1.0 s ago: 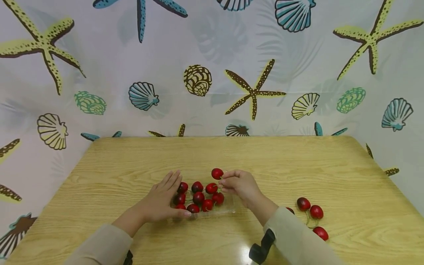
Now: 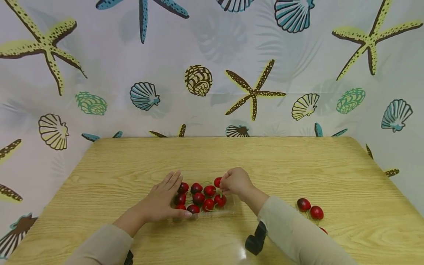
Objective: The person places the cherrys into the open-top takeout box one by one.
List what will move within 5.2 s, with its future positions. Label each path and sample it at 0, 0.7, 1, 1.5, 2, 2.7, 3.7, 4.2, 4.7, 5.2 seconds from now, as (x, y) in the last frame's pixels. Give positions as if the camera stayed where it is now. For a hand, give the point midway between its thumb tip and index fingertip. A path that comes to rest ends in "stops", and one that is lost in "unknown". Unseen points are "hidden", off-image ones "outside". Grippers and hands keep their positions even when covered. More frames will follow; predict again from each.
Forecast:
right hand: (210, 179) (211, 176) (216, 177) (232, 180) (246, 179) (270, 182) (295, 198) (304, 212) (311, 218) (307, 226)

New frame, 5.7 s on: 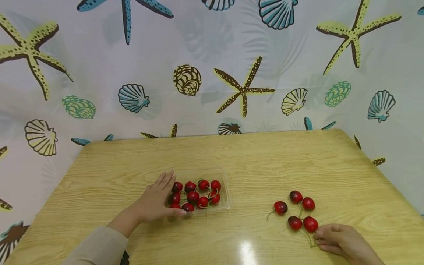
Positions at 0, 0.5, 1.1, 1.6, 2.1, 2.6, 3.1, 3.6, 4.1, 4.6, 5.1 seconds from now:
pair of red cherries: (303, 224) (301, 223) (298, 217) (294, 213) (291, 209) (273, 197) (255, 186) (240, 180) (225, 178) (212, 178) (201, 177)
right hand: (293, 222) (291, 225) (287, 218) (285, 212) (282, 208) (267, 198) (251, 186) (236, 181) (223, 178) (211, 176) (201, 175)

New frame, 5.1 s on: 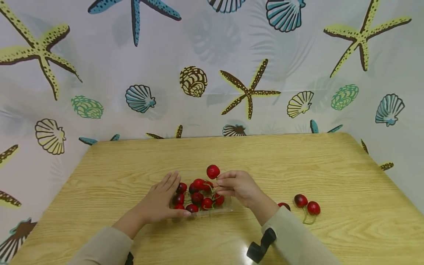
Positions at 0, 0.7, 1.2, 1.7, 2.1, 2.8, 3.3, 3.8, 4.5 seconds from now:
pair of red cherries: (206, 178) (195, 184) (193, 186) stops
right hand: (206, 176) (195, 179) (194, 181) (194, 181) (196, 182) (205, 179) (216, 179) (228, 180) (242, 184)

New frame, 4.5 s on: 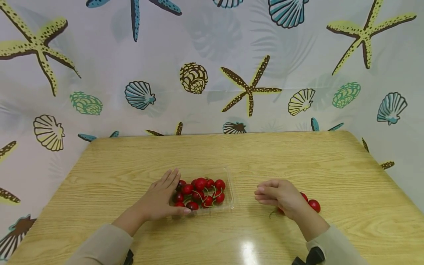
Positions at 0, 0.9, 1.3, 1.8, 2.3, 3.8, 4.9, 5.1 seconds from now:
pair of red cherries: (309, 202) (309, 202) (309, 202) (309, 202) (309, 202) (306, 200) (291, 186) (282, 184)
right hand: (242, 183) (264, 193) (274, 198) (287, 202) (292, 209) (290, 203) (280, 188) (273, 186)

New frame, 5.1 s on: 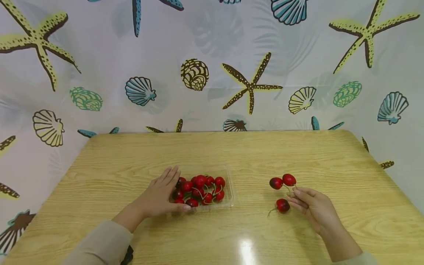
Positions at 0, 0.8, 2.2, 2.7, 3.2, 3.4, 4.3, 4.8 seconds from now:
pair of red cherries: (282, 182) (250, 179) (209, 182) (203, 186) (198, 191) (196, 192) (196, 196) (194, 197)
right hand: (272, 184) (247, 179) (212, 173) (205, 174) (198, 176) (196, 175) (190, 172) (195, 170)

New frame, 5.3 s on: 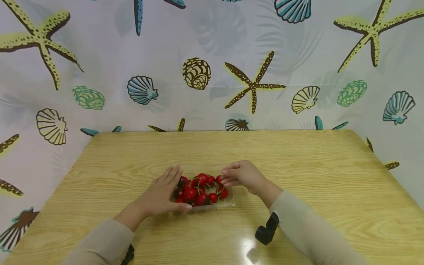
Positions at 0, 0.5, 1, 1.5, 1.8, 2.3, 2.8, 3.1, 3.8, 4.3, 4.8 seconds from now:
single red cherry: hidden hidden (283, 208) hidden hidden hidden (285, 203) (286, 202) stops
right hand: (210, 168) (224, 170) (235, 177) (242, 187) (247, 194) (254, 200) (259, 203) (262, 203) (266, 207) (266, 212) (267, 211)

